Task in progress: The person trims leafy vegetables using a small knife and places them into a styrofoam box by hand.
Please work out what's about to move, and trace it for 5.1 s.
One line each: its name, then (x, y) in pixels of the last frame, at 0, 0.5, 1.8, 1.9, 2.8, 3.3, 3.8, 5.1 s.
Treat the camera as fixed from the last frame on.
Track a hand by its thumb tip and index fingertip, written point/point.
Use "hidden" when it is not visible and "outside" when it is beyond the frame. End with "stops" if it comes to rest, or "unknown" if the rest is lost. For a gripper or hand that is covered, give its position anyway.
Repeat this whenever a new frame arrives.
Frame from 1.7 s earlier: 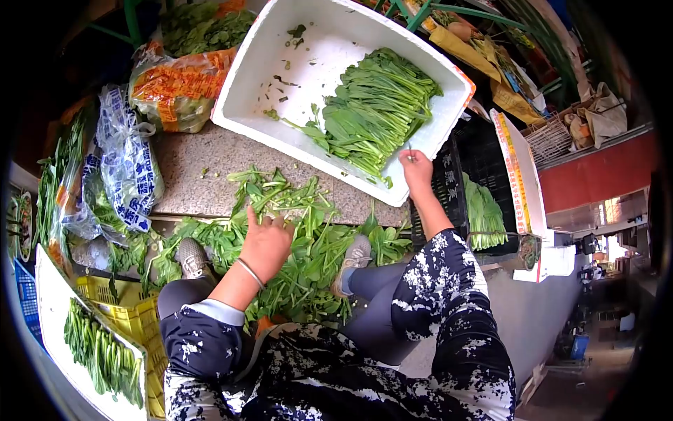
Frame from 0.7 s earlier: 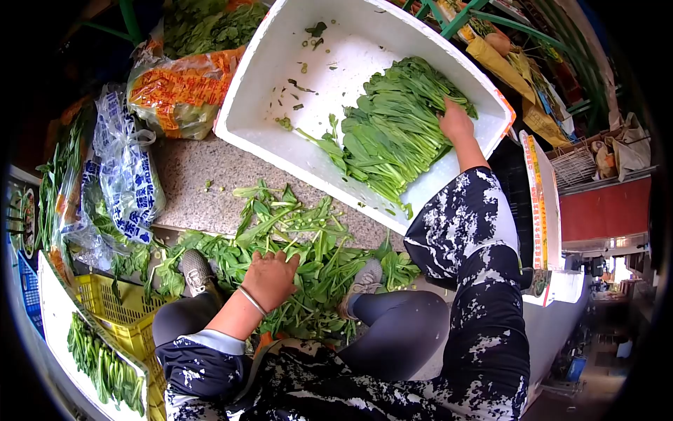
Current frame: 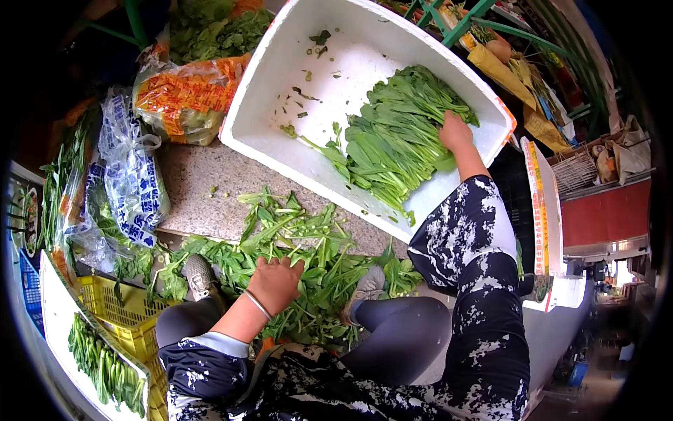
small knife with orange handle: hidden hidden (357, 247) (359, 284) (367, 245) (369, 249) (371, 251) (352, 252)
bunch of thick-stemmed leafy greens: (426, 98) (431, 89) (320, 256) (321, 266) (318, 269) (320, 281) (311, 283) (320, 285)
left hand: (296, 293)/(297, 264) (296, 294)/(297, 263) (306, 261)/(327, 227) (308, 266)/(325, 239) (341, 286)/(337, 273) (335, 290)/(340, 262) (319, 271)/(331, 260) (329, 291)/(330, 265)
right hand: (445, 127)/(447, 117) (453, 106)/(459, 100) (342, 251)/(333, 263) (336, 263)/(327, 276) (352, 260)/(347, 252) (346, 268)/(339, 248) (343, 270)/(340, 253) (331, 268)/(326, 256)

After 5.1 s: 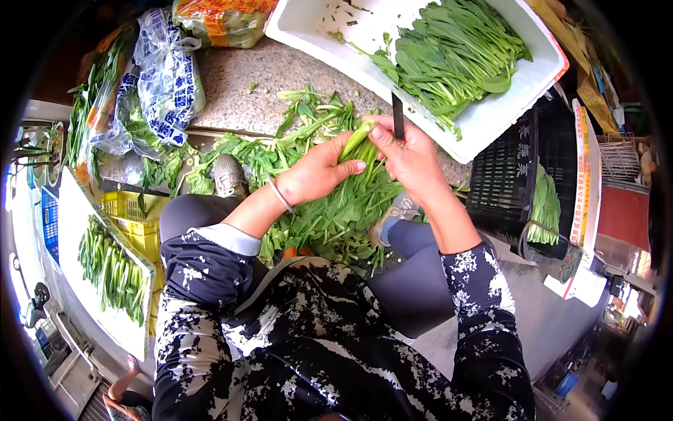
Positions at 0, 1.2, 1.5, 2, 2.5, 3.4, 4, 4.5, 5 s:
small knife with orange handle: (399, 118) hidden hidden (346, 130) (357, 120) (380, 102) (368, 122) (460, 70) (483, 60)
bunch of thick-stemmed leafy greens: (357, 156) (305, 158) (282, 141) (306, 141) (299, 118) (324, 140) (319, 134) (315, 138) (313, 122)
left hand: (366, 166)/(371, 139) (326, 166)/(323, 166) (306, 136)/(308, 135) (325, 128)/(325, 120) (322, 107)/(323, 105) (341, 140)/(333, 128) (339, 123)/(337, 119) (333, 113)/(343, 109) (325, 93)/(335, 93)
right hand: (373, 128)/(369, 123) (342, 116)/(355, 116) (338, 118)/(348, 116) (336, 135)/(339, 133) (493, 54)/(496, 49) (356, 121)/(355, 122) (362, 127)/(350, 108) (450, 77)/(462, 69) (487, 70)/(495, 62)

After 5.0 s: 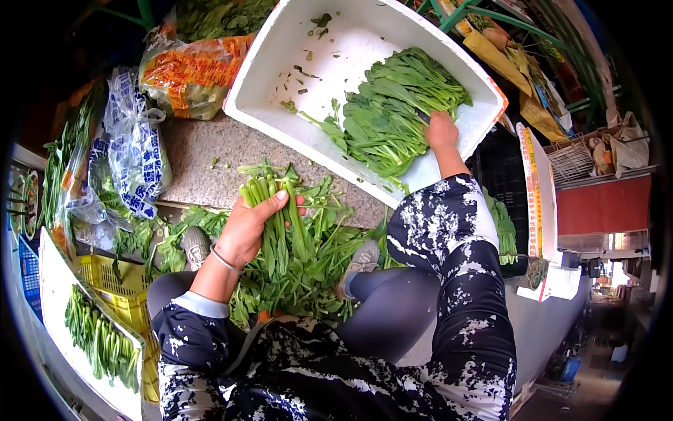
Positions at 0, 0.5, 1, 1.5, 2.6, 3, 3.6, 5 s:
small knife with orange handle: (424, 117) (433, 147) (352, 242) (327, 262) (351, 226) (357, 219) hidden hidden
bunch of thick-stemmed leafy greens: (276, 219) (279, 217) (268, 225) (299, 273) (305, 263) (185, 238) (85, 321) (88, 321)
left hand: (283, 193)/(291, 190) (286, 195)/(288, 192) (295, 237)/(290, 226) (298, 265)/(318, 240) (316, 280)/(315, 245) (184, 267)/(156, 240) (88, 324)/(68, 320) (108, 379)/(95, 379)
right hand: (428, 126)/(435, 116) (429, 135)/(431, 142) (370, 242)/(363, 239) (338, 256)/(317, 233) (324, 244)/(329, 220) (326, 229)/(326, 209) (301, 232)/(302, 220) (250, 248)/(248, 239)

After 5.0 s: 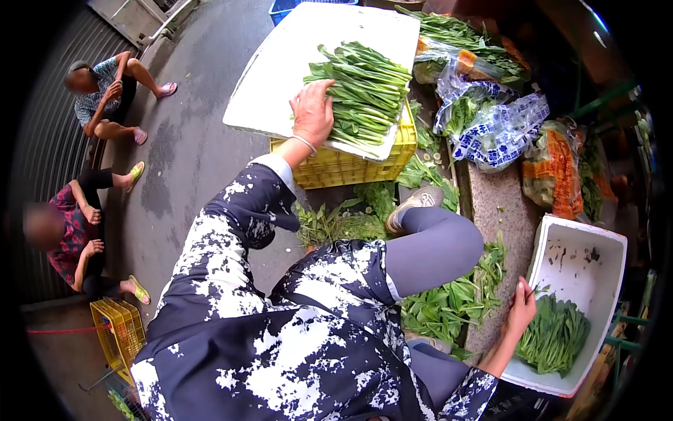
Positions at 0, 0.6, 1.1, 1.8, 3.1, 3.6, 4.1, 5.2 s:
small knife with orange handle: hidden (348, 89) (362, 96) (448, 135) (520, 190) (522, 273) (529, 355) (558, 355)
left hand: (332, 100)/(333, 80) (314, 106)/(289, 68) (309, 111)/(296, 73) (370, 112)/(380, 88) (359, 130)/(360, 135) (366, 129)/(376, 145) (560, 219)/(566, 227) (538, 281)/(536, 283)
right hand: (518, 284)/(518, 279) (339, 95)/(346, 90) (346, 99)/(350, 96) (443, 121)/(440, 121) (514, 172)/(517, 172) (520, 267)/(518, 258) (531, 353)/(531, 349) (558, 355)/(566, 357)

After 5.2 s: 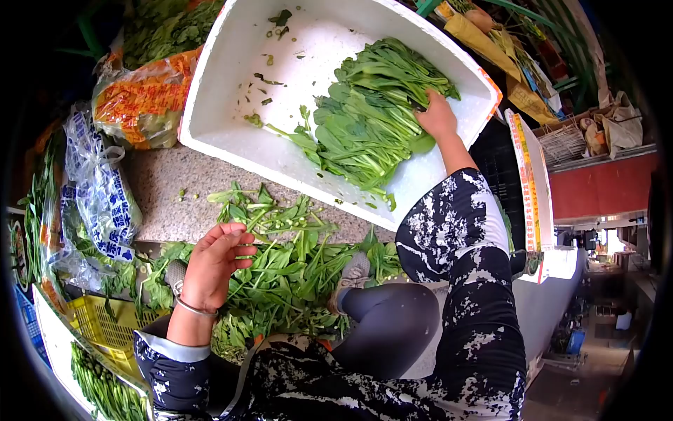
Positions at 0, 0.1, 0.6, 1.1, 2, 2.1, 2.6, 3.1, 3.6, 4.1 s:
small knife with orange handle: (419, 106) (417, 108) (420, 126) (425, 168) (286, 245) (289, 246) (301, 234) (285, 251) (292, 254) (299, 249)
bunch of broad-leaved greens: (402, 79) (399, 80) (406, 71) (380, 122) (189, 251) (190, 254) (176, 262) (199, 257) (207, 251) (208, 257)
left hand: (235, 233)/(241, 229) (233, 236)/(240, 231) (236, 234)/(243, 229) (287, 253)/(296, 238) (234, 252)/(235, 223) (239, 259)/(235, 224) (229, 257)/(219, 242) (242, 253)/(235, 241) (250, 257)/(239, 233) (240, 262)/(258, 240)
right hand: (419, 107)/(429, 89) (417, 113)/(427, 96) (422, 97)/(429, 94) (399, 168)/(392, 171) (264, 269)/(266, 255) (264, 268)/(266, 256) (284, 254)/(293, 243) (258, 266)/(265, 261) (264, 263)/(266, 259) (267, 263)/(269, 255)

